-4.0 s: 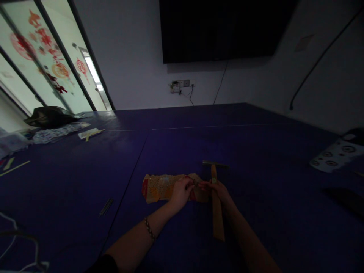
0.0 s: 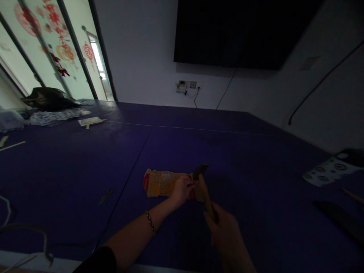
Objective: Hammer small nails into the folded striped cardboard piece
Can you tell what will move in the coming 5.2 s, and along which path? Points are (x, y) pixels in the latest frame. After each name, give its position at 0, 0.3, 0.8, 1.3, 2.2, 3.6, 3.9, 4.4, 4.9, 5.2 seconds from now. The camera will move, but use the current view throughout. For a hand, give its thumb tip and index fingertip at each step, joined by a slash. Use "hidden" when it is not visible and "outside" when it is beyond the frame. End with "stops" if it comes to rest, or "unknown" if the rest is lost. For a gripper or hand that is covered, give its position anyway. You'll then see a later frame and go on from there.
wooden-handled hammer: (210, 208) (212, 207) (219, 202) (222, 198) (221, 197) (220, 196) (220, 197) (214, 198) stops
left hand: (194, 187)/(196, 190) (193, 187)/(195, 191) (194, 188)/(195, 190) (193, 191)/(191, 173) (107, 207)/(111, 199) (104, 206)/(109, 208) (110, 202)/(114, 207) (183, 182)/(182, 184) (189, 185)/(189, 185) (190, 185)/(191, 187)
right hand: (205, 212)/(201, 213) (205, 213)/(201, 210) (210, 197)/(208, 194) (217, 183)/(223, 189) (217, 184)/(221, 187) (216, 184)/(219, 187) (215, 183)/(218, 186) (207, 182)/(210, 183) stops

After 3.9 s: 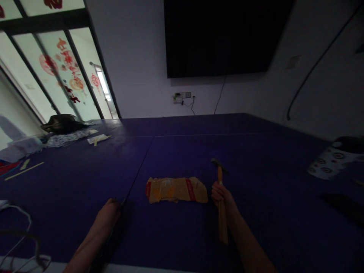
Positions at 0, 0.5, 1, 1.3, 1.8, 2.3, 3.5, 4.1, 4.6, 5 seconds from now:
wooden-handled hammer: (221, 199) (215, 200) (216, 201) (216, 200) (215, 200) (215, 199) (204, 201) (202, 205) stops
small metal nail: hidden (184, 185) (191, 189) stops
left hand: (116, 212)/(120, 216) (183, 186)/(183, 189) (190, 190)/(191, 190) (192, 190)/(192, 191) stops
right hand: (214, 185)/(218, 189) (207, 185)/(210, 186) (206, 186)/(211, 187) (206, 186)/(211, 187) (206, 186)/(211, 187) (206, 186)/(211, 188) (199, 204)/(199, 211) (201, 211)/(199, 213) stops

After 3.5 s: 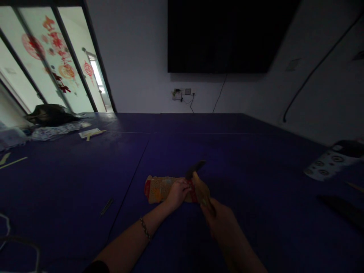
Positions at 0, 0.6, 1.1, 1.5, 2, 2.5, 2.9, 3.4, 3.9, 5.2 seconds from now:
wooden-handled hammer: (208, 202) (206, 206) (207, 207) (206, 207) (224, 197) (222, 199) (223, 199) (220, 198) (220, 198) (216, 200)
left hand: (191, 190)/(192, 194) (191, 190)/(193, 194) (191, 190)/(193, 193) (191, 191)/(193, 193) (191, 193)/(191, 184) (168, 184)/(169, 183) (104, 222)/(115, 213) (103, 222)/(114, 212) (104, 222)/(116, 212) (189, 190)/(187, 191)
right hand: (202, 206)/(202, 212) (204, 212)/(201, 214) (204, 212)/(201, 214) (203, 214)/(201, 214) (221, 181)/(222, 184) (218, 185)/(218, 186) (218, 185)/(218, 185) (214, 184)/(214, 184) (213, 184)/(212, 185) (207, 186)/(208, 188)

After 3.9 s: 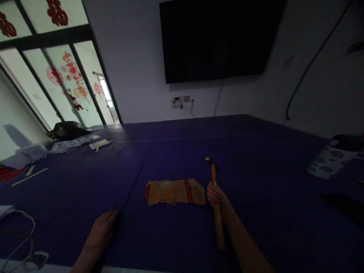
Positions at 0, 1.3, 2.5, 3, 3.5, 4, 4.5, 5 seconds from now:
wooden-handled hammer: (217, 199) (212, 202) (214, 203) (212, 202) (191, 204) (192, 204) (198, 202) (217, 200)
left hand: (109, 224)/(120, 215) (187, 193)/(185, 194) (184, 193)/(183, 193) (185, 193)/(184, 194) (185, 192)/(184, 193) (184, 193)/(185, 194) (186, 193)/(185, 193) (187, 195)/(183, 189)
right hand: (209, 186)/(209, 187) (203, 188)/(205, 190) (204, 189)/(206, 191) (203, 186)/(206, 191) (190, 211)/(188, 213) (190, 210)/(188, 212) (190, 203)/(191, 206) (212, 185)/(213, 189)

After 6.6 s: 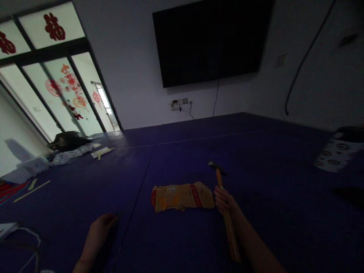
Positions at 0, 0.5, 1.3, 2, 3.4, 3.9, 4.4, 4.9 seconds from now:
small metal nail: hidden hidden (114, 211) (179, 187) (189, 195) stops
left hand: (116, 218)/(118, 222) (117, 218)/(116, 226) (114, 214)/(113, 218) (177, 187)/(176, 189) (190, 196)/(190, 197) stops

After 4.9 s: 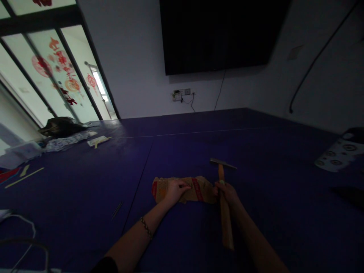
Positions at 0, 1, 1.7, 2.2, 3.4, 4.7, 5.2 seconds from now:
wooden-handled hammer: (224, 199) (201, 199) (210, 199) (227, 200) (235, 198) (224, 201) (226, 200)
small metal nail: hidden hidden hidden hidden (117, 206) (182, 186) (185, 186)
left hand: (190, 188)/(190, 190) (191, 188)/(190, 190) (192, 189)/(190, 189) (191, 191)/(188, 179) (114, 210)/(115, 215) (183, 187)/(183, 185) (185, 187)/(186, 188)
right hand: (214, 181)/(217, 189) (199, 206)/(200, 210) (201, 194)/(203, 199) (218, 183)/(218, 189) (226, 181)/(234, 189) (214, 183)/(218, 188) (215, 183)/(222, 192)

